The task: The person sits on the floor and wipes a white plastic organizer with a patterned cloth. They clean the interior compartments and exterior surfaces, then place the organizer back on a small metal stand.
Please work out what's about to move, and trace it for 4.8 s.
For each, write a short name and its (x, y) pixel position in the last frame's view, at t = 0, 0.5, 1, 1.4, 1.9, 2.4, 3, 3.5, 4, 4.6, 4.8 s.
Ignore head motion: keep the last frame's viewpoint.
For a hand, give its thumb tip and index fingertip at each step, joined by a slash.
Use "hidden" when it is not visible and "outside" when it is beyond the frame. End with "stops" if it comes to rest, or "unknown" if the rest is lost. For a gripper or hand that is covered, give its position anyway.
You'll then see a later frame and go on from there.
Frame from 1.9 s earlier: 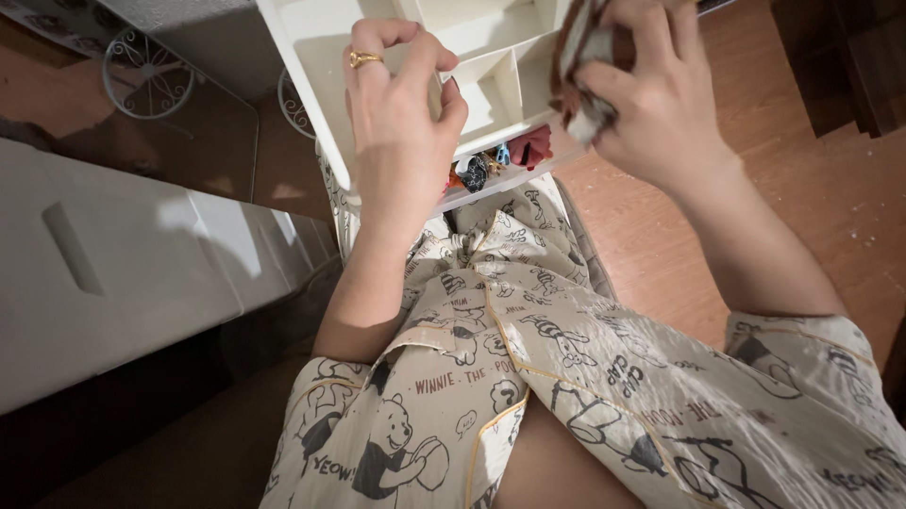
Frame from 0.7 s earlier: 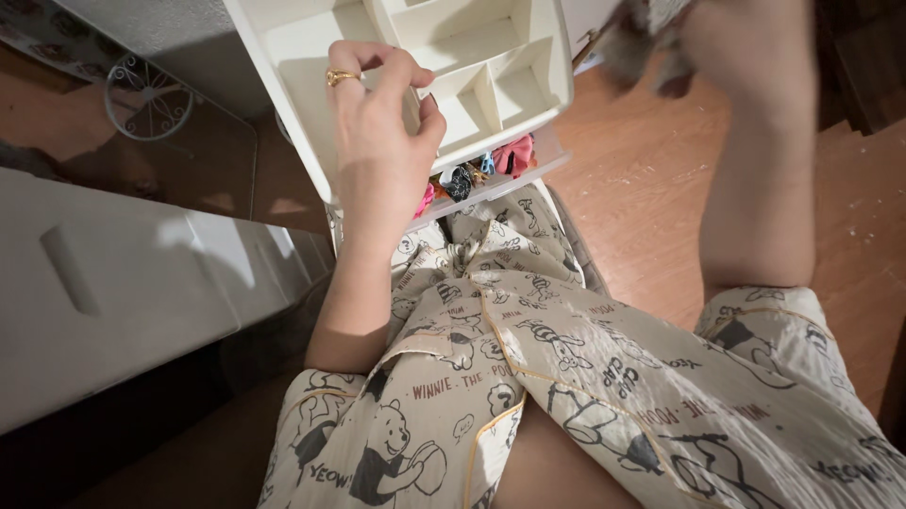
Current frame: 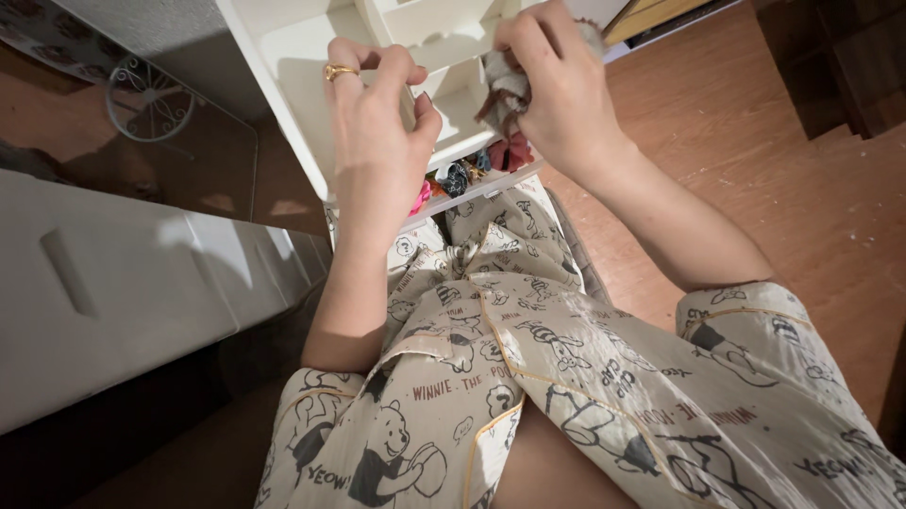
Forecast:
white plastic drawer organizer: (411, 85) (415, 87) (412, 86) (413, 92) (416, 95) (422, 95) (415, 98) (413, 100) (413, 97) (421, 100) (425, 94)
brown and white patterned cloth: (510, 88) (543, 75) (595, 37) (604, 126) (582, 136) (633, 124) (449, 156) (483, 131) (534, 98) (474, 142) (500, 128)
left hand: (421, 102)/(416, 76) (425, 100)/(420, 76) (423, 105)/(419, 83) (417, 99)/(413, 78) (431, 112)/(413, 79) (422, 168)/(411, 56) (454, 129)/(412, 62) (449, 122)/(410, 58) (312, 98)/(262, 51) (330, 108)/(278, 55) (335, 112)/(284, 63)
right hand: (521, 68)/(512, 43) (570, 50)/(570, 22) (619, 7)/(609, 6) (600, 128)/(608, 108) (576, 119)/(606, 110) (648, 88)/(666, 54) (437, 172)/(447, 140) (471, 145)/(468, 104) (507, 89)/(504, 60) (498, 142)/(489, 99) (508, 157)/(504, 116)

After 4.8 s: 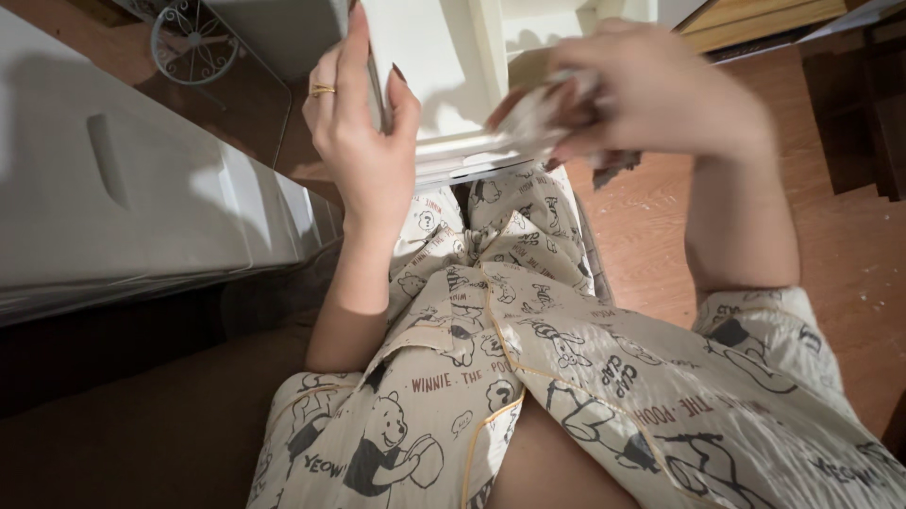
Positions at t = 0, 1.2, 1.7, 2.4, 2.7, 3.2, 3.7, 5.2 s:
brown and white patterned cloth: (552, 116) (622, 103) (449, 153) (533, 101) (454, 120) (553, 111) (445, 135) (634, 104)
left hand: (390, 77)/(352, 17) (379, 55)/(364, 20) (391, 60)/(372, 23) (394, 51)/(369, 32) (389, 52)/(358, 11) (378, 55)/(351, 3) (389, 57)/(363, 10) (381, 56)/(355, 2)
right hand: (556, 146)/(557, 105) (618, 110)/(627, 87) (443, 182)/(444, 165) (542, 68)/(532, 52) (419, 84)/(405, 84) (567, 77)/(549, 89) (481, 165)/(464, 134) (645, 109)/(652, 80)

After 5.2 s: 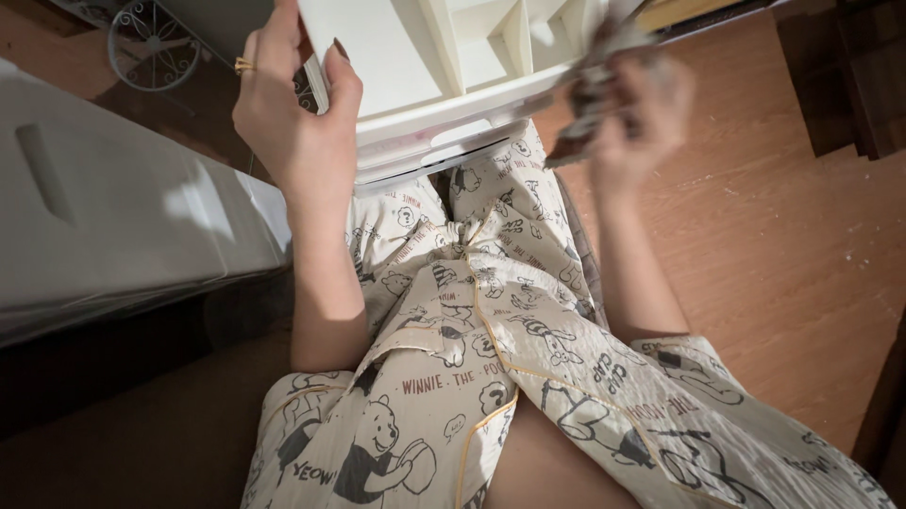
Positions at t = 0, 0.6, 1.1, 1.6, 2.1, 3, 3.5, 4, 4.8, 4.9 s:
white plastic drawer organizer: (450, 64) (449, 66) (439, 71) (450, 62) (454, 46) (454, 72) (446, 70) stops
brown and white patterned cloth: (602, 92) (409, 162) (585, 115) (407, 57) (350, 66) (409, 79) (373, 105) (399, 87) (523, 108) (577, 124)
left hand: (331, 53)/outside (336, 57)/(313, 3) (324, 56)/(295, 3) (348, 67)/outside (266, 49)/outside (317, 14)/outside (311, 12)/outside (304, 0)/(291, 22) (290, 1)/(287, 15) (292, 1)/(288, 16)
right hand: (613, 96)/(618, 66) (400, 182)/(385, 167) (589, 96)/(578, 88) outside (365, 138)/(338, 116) outside/(380, 31) (400, 125)/(384, 106) (374, 77)/(371, 35) (537, 132)/(504, 120) (581, 141)/(556, 111)

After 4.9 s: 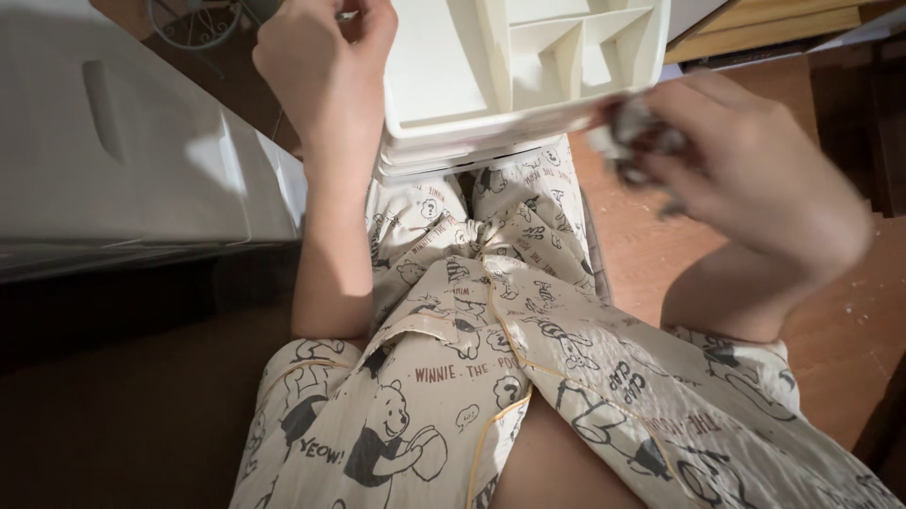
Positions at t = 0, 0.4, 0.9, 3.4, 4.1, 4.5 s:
brown and white patterned cloth: (634, 141) (435, 141) (654, 95) (419, 84) (514, 176) (438, 111)
left hand: outside outside/(367, 2) (378, 6)/(373, 11) outside outside/(366, 9) outside/(374, 11)
right hand: (635, 159)/(614, 126) (434, 187)/(394, 161) (647, 104)/(670, 70) (382, 127)/(399, 24) (502, 151)/(493, 139) (450, 104)/(422, 100)

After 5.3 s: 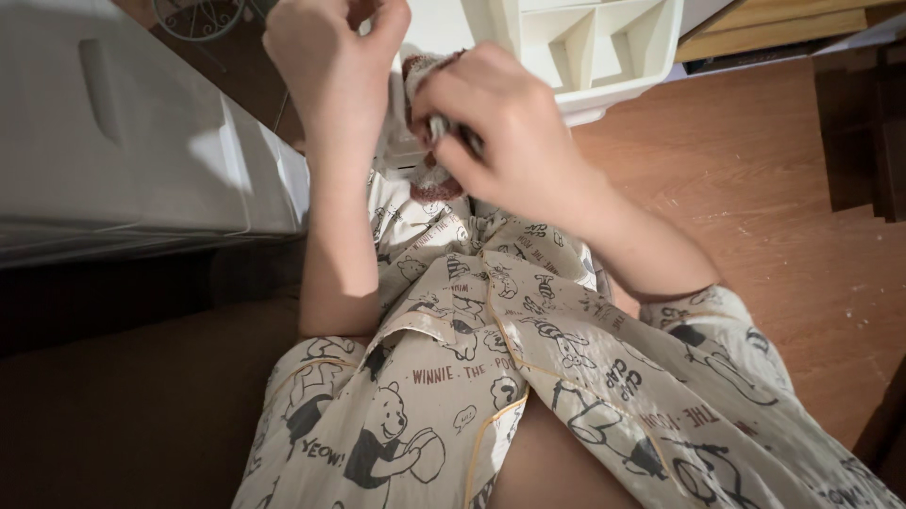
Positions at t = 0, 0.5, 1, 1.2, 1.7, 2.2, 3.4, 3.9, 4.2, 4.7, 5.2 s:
white plastic drawer organizer: (521, 59) (512, 59) (513, 64) (503, 63) (503, 67) (506, 66) (514, 57) (493, 50) (471, 31) outside outside
brown and white patterned cloth: (436, 124) (649, 116) (514, 108) (410, 129) (593, 116) (561, 112) (645, 109) (656, 123) (635, 112) (532, 24) outside
left hand: outside outside/(378, 5) outside/(353, 4) outside/(339, 24) outside/(337, 15) outside/(341, 26) outside (378, 10)/outside (339, 8)/outside unknown
right hand: (451, 134)/(437, 117) (689, 94)/(673, 83) (497, 138)/(491, 110) (381, 179)/(374, 168) (626, 96)/(612, 96) (592, 100)/(588, 74) (681, 67)/(674, 76) (662, 18)/(655, 18) (631, 12)/(633, 5) unknown

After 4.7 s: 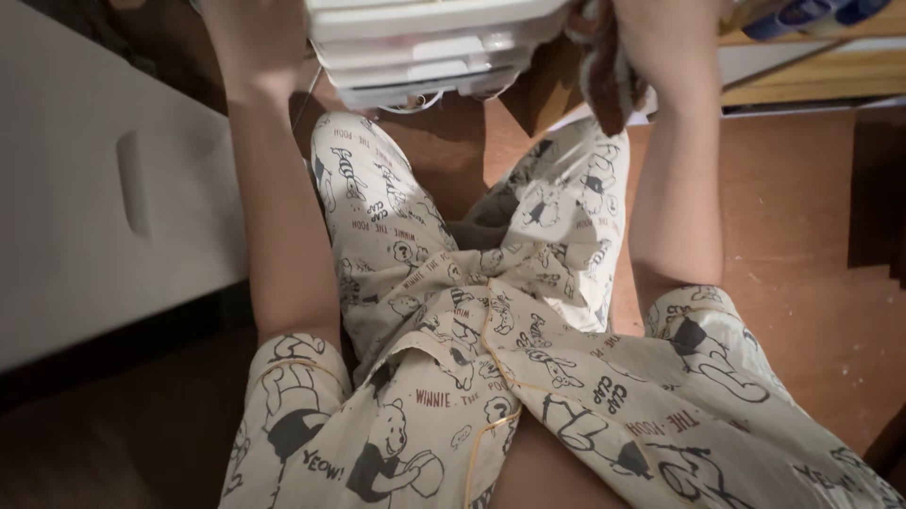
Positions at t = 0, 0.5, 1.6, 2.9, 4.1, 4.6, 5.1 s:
white plastic drawer organizer: (430, 30) outside outside outside outside stops
brown and white patterned cloth: (576, 101) (505, 24) (441, 4) (478, 78) (499, 50) outside (549, 15)

